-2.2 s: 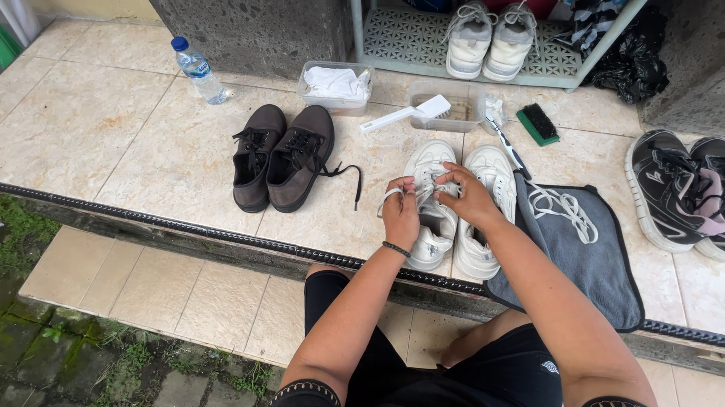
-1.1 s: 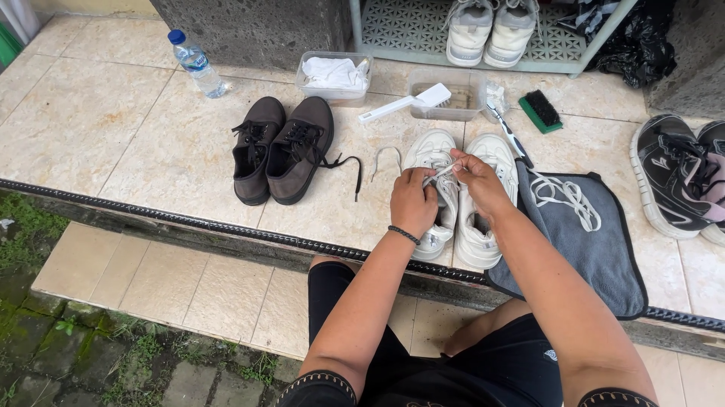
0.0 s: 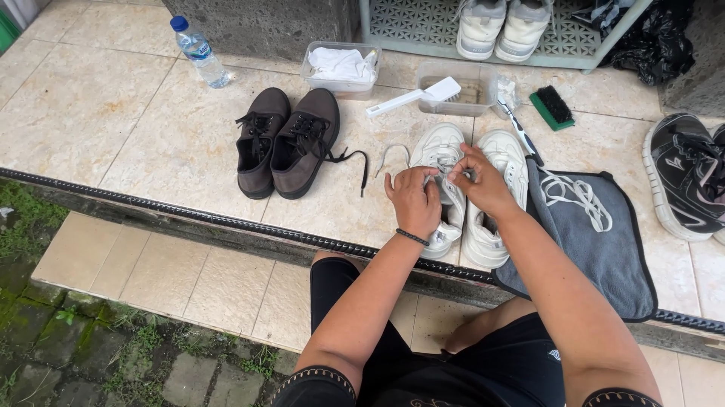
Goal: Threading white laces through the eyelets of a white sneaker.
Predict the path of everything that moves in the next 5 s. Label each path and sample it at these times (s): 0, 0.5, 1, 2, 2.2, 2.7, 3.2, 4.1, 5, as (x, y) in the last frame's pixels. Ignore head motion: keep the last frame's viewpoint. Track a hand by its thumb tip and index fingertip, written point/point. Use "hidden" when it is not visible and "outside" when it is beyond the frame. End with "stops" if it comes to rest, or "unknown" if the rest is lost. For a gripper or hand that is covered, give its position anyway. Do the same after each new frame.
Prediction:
right hand: (450, 177)/(452, 174) (469, 158)/(466, 161) (457, 166)/(456, 171) (471, 148)/(474, 143) (437, 179)/(440, 166) (443, 178)/(444, 175) (471, 149)/(471, 150) (459, 159)/(464, 156) (438, 183)/(442, 175)

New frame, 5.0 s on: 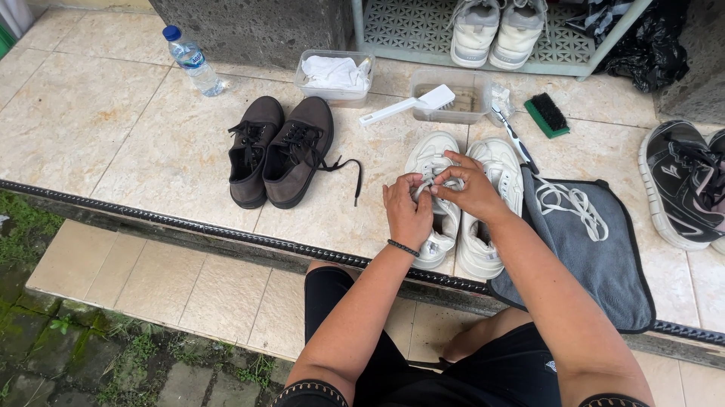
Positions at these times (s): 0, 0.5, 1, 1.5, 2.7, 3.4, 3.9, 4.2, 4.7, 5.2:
left hand: (425, 190)/(421, 179) (422, 188)/(421, 179) (421, 187)/(423, 180) (422, 187)/(424, 181) (438, 192)/(442, 182) (432, 197)/(439, 191) (437, 193)/(438, 182) (433, 189)/(435, 185) (423, 180)/(425, 179) (424, 190)/(437, 179)
right hand: (432, 192)/(436, 184) (438, 181)/(445, 177) (474, 159)/(469, 163) (432, 189)/(433, 176) (452, 181)/(449, 181) (447, 196)/(446, 189) (449, 173)/(456, 181) (452, 180)/(465, 182) (433, 210)/(448, 162) (459, 204)/(447, 195)

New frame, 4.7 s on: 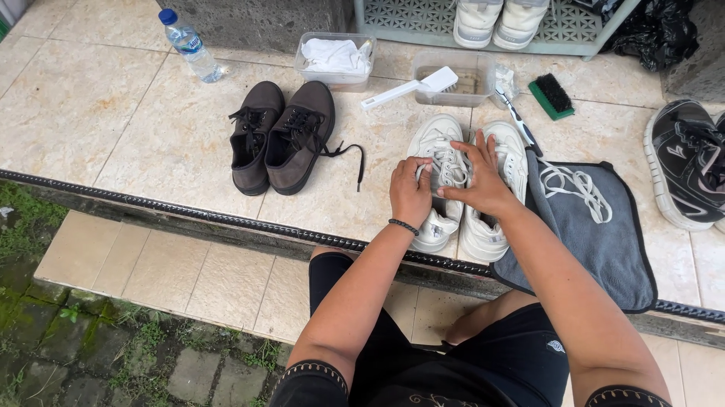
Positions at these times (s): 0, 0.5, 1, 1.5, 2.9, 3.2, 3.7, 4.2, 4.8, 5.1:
white shoelace: (446, 163) (451, 158) (450, 159) (451, 160) (452, 163) (451, 162) (450, 160) (447, 160) (418, 163) (427, 158)
left hand: (427, 164)/(429, 164) (427, 175)/(441, 163) (428, 160)/(435, 164) (438, 184)/(445, 168) (449, 186)/(448, 172) (442, 181)/(444, 175) (435, 176)/(437, 175) (439, 176)/(440, 175) (364, 173)/(362, 171) (383, 158)/(385, 156)
right hand: (437, 194)/(452, 146) (463, 188)/(451, 180) (457, 191)/(460, 183) (456, 192)/(460, 182) (456, 194)/(463, 185) (456, 197)/(463, 185) (467, 188)/(471, 181) (446, 192)/(457, 161) (450, 194)/(452, 167) (449, 195)/(452, 168)

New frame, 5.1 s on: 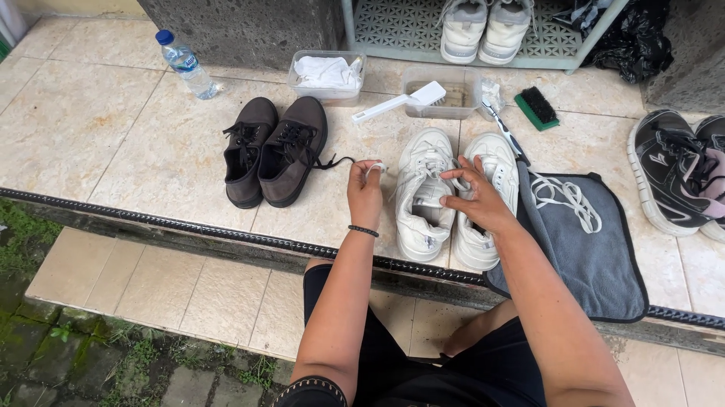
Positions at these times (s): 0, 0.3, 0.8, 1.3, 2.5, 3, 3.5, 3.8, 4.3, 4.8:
white shoelace: (417, 168) (419, 169) (426, 169) (429, 170) (434, 171) stops
left hand: (374, 169)/(376, 167) (405, 177)/(390, 162) (415, 180)/(413, 176) (423, 188)/(416, 175) (430, 183)/(423, 170) (425, 172)/(431, 169) (428, 167)/(428, 165) (420, 166)/(422, 167) (417, 169)/(420, 168) (418, 162)/(422, 161)
right hand: (440, 204)/(441, 177) (439, 203)/(444, 183) (450, 199)/(450, 183) (443, 200)/(447, 180) (449, 200)/(447, 178) (448, 200)/(448, 178) (447, 200)/(447, 178) (446, 200)/(447, 178) (445, 199)/(448, 172) (446, 185)/(447, 174)

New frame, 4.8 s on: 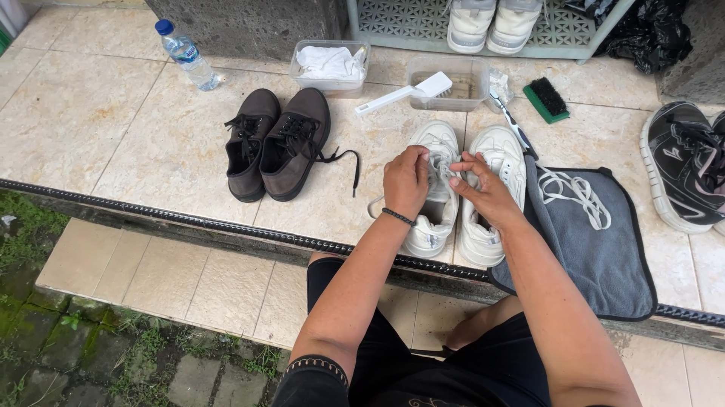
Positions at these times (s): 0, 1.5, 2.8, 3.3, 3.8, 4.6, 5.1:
left hand: (422, 156)/(425, 155) (420, 177)/(425, 162) (417, 174)/(411, 169) (416, 175)/(412, 169) (415, 175)/(411, 168) (416, 185)/(409, 151) (414, 186)/(411, 149)
right hand: (450, 180)/(450, 169) (431, 164)/(432, 159) (449, 154)/(451, 147) (454, 154)/(448, 151) (442, 159)/(441, 159) (461, 141)/(463, 143) (439, 170)/(437, 163)

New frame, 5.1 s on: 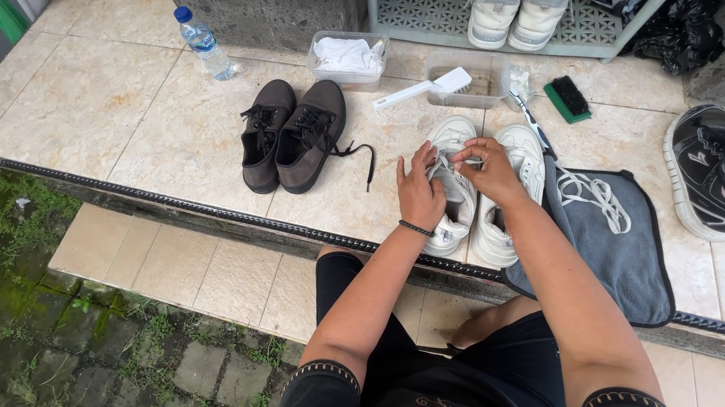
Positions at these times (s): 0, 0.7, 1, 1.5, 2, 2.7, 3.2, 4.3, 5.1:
white shoelace: (449, 158) (468, 161) (448, 158) (457, 153) (462, 154) (456, 154) (449, 158) (465, 154) (467, 154)
left hand: (430, 182)/(429, 143) (429, 180)/(429, 143) (428, 180)/(430, 144) (429, 180)/(431, 142) (427, 181)/(430, 144) (429, 182)/(424, 146) (432, 182)/(421, 145) (430, 181)/(431, 150) (451, 178)/(458, 168)
right hand: (456, 167)/(454, 159) (522, 130)/(516, 132) (456, 170)/(454, 156) (486, 138)/(479, 147) (459, 158)/(465, 146) (485, 146)/(479, 146) (451, 168)/(450, 153) (491, 146)/(491, 144) (474, 187)/(475, 152)

